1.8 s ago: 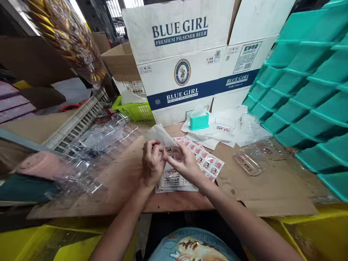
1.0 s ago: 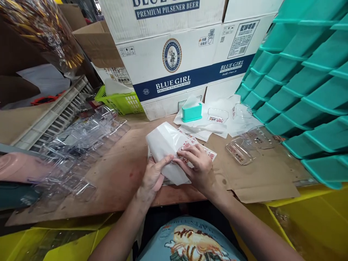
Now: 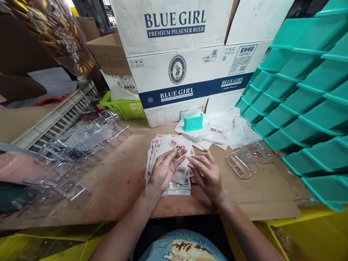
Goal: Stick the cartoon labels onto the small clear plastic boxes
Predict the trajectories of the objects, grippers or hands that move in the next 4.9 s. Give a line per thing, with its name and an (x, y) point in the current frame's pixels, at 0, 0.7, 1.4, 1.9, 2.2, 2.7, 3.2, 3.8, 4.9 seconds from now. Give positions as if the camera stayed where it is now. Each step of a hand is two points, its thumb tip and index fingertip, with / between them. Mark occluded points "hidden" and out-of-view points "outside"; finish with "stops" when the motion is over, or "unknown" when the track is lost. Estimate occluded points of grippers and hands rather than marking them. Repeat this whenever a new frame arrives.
white label backing sheet: (174, 158) (147, 158) (134, 168) (168, 156) (162, 158) (170, 147) stops
small teal plastic tray: (193, 122) (193, 122) (193, 122) (193, 122) (193, 122) (190, 123) (183, 131) stops
cartoon label: (182, 151) (176, 144) (177, 136) (203, 124) (218, 117) (198, 115) (181, 112) (160, 121) (153, 141)
left hand: (178, 151)/(181, 150) (134, 130)/(123, 118) (150, 136)/(151, 130) (167, 148)/(173, 144) (185, 172)/(183, 154) (184, 154)/(188, 147) (161, 141)/(163, 138) (133, 144)/(133, 132) (134, 173)/(145, 171)
right hand: (191, 165)/(185, 159) (179, 164)/(182, 151) (167, 160)/(178, 142) unknown

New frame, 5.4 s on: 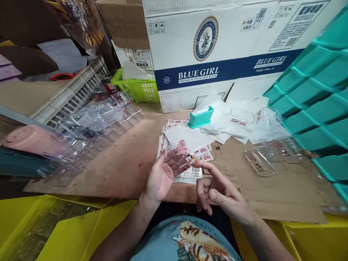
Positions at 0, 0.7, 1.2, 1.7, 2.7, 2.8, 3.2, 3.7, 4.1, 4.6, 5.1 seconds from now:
small clear plastic box: (178, 159) (184, 159) (183, 159) (183, 159) (181, 159) (181, 159) (179, 155) (231, 162) (283, 143) (291, 146) (291, 146)
cartoon label: (186, 153) (185, 160) (184, 160) (184, 160) (182, 160) (182, 160) (180, 157) (212, 154) (244, 151) (296, 147) (296, 147)
left hand: (166, 150)/(178, 151) (171, 152)/(181, 152) (172, 152)/(182, 152) (172, 152)/(181, 152) (173, 152)/(180, 153) (176, 154)/(180, 155) (181, 156)/(181, 157) (214, 170)/(216, 163) (180, 153)/(176, 143) (176, 153)/(178, 158) (180, 152)/(182, 150)
right hand: (209, 192)/(196, 164) (205, 190)/(194, 166) (203, 190)/(194, 167) (202, 187)/(194, 166) (200, 183)/(192, 166) (198, 181)/(191, 165) (194, 181)/(196, 159) (249, 169)/(263, 143) (264, 146)/(277, 130) (189, 149)/(188, 150) (185, 153)/(182, 152)

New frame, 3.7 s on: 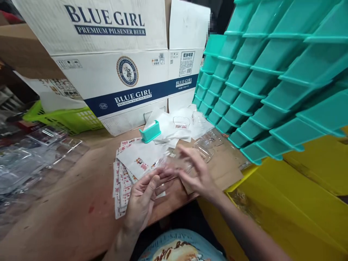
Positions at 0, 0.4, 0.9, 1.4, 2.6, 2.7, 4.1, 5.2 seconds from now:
white label backing sheet: (141, 158) (141, 158) (135, 155) (137, 156) (137, 158) (135, 160) (141, 158) (141, 158)
small clear plastic box: (171, 164) (202, 135) (207, 135) stops
small clear plastic box: hidden hidden hidden hidden hidden hidden (92, 159) (130, 177)
cartoon label: (160, 162) (180, 150) (205, 136) stops
cartoon label: (141, 163) (141, 163) (141, 163) (141, 163) (136, 153) (135, 157) hidden (144, 172)
left hand: (155, 178)/(159, 170) (129, 174)/(125, 166) (126, 176)/(132, 179) (131, 172)/(135, 169) (129, 164)/(139, 163) (132, 167)/(140, 166) (98, 167)/(98, 141) (134, 178)/(132, 169)
right hand: (181, 165)/(183, 142) (191, 142)/(194, 129) (142, 165)/(144, 166) (136, 171)/(134, 172) (135, 173)/(131, 173) (137, 166)/(132, 162) (123, 164)/(122, 140) (167, 190)/(152, 169)

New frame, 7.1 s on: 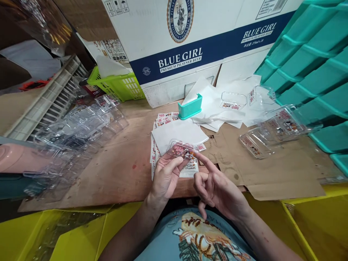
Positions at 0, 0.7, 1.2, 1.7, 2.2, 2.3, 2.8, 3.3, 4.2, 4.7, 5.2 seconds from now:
white label backing sheet: (179, 136) (179, 136) (179, 136) (179, 136) (179, 136) (179, 136) (179, 136) (174, 133) (175, 122) (199, 102) (198, 108)
small teal plastic tray: (190, 107) (190, 107) (190, 107) (190, 107) (190, 107) (190, 107) (190, 107) (190, 107) (201, 83) (196, 100) (192, 107)
small clear plastic box: (182, 152) (182, 153) (183, 152) (183, 151) (182, 151) (185, 154) (208, 146) (271, 101) hidden hidden (237, 121)
left hand: (184, 157)/(182, 148) (183, 158)/(180, 148) (185, 157)/(181, 148) (185, 158)/(182, 147) (185, 157)/(181, 146) (186, 159)/(182, 147) (181, 140)/(194, 153) (164, 134)/(160, 129) (171, 117)/(167, 116) (167, 120)/(166, 115) (165, 154)/(165, 149)
right hand: (213, 175)/(195, 152) (199, 177)/(194, 151) (189, 181)/(198, 151) (189, 176)/(198, 151) (203, 170)/(198, 148) (208, 163)/(207, 141) (217, 161)/(226, 137) (248, 125)/(254, 105) (204, 86)/(201, 85) (202, 106)/(196, 96) (182, 151)/(178, 142)

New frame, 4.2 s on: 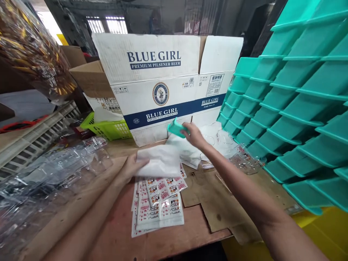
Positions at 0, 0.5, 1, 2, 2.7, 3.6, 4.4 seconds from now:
white label backing sheet: (159, 162) (178, 144) (177, 149) stops
small teal plastic tray: (178, 129) (176, 142) (172, 148) stops
full sheet of cartoon labels: (165, 181) (165, 181) (159, 182) (143, 207) (156, 202) (166, 210) (138, 214)
cartoon label: hidden hidden hidden hidden hidden (151, 185) (155, 167)
left hand: (155, 158)/(152, 156) (151, 161)/(151, 155) (148, 198)/(149, 191) (138, 194)/(138, 189) (147, 184)/(146, 183) (151, 190)/(151, 186) (133, 179)/(156, 177)
right hand: (181, 133)/(178, 131) (180, 148)/(175, 140) (165, 192)/(162, 182) (153, 174)/(157, 178) (153, 180)/(152, 179) (154, 178)/(154, 182) (161, 173)/(157, 169)

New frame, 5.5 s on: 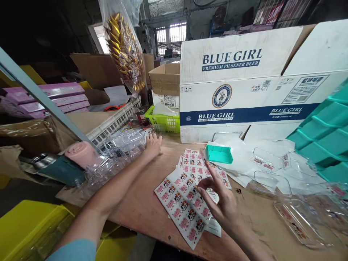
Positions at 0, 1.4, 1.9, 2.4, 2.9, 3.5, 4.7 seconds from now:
small clear plastic box: hidden (203, 190) (213, 192) (212, 191) (211, 191) (210, 189) hidden
full sheet of cartoon labels: (182, 204) (182, 204) (182, 204) (182, 204) (182, 204) (182, 204) (187, 212)
cartoon label: (203, 156) (219, 190) (215, 194) (213, 193) (212, 193) (212, 193) hidden
left hand: (163, 153)/(160, 139) (207, 194)/(208, 186) (215, 200)/(217, 194) (213, 199)/(215, 191) (213, 199)/(213, 190) (209, 190)/(210, 190) (189, 200)/(189, 180)
right hand: (203, 186)/(209, 162) (263, 235)/(227, 194) (254, 236)/(222, 201) (249, 231)/(220, 200) (243, 228)/(218, 198) (217, 227)/(225, 197) (198, 198)/(200, 180)

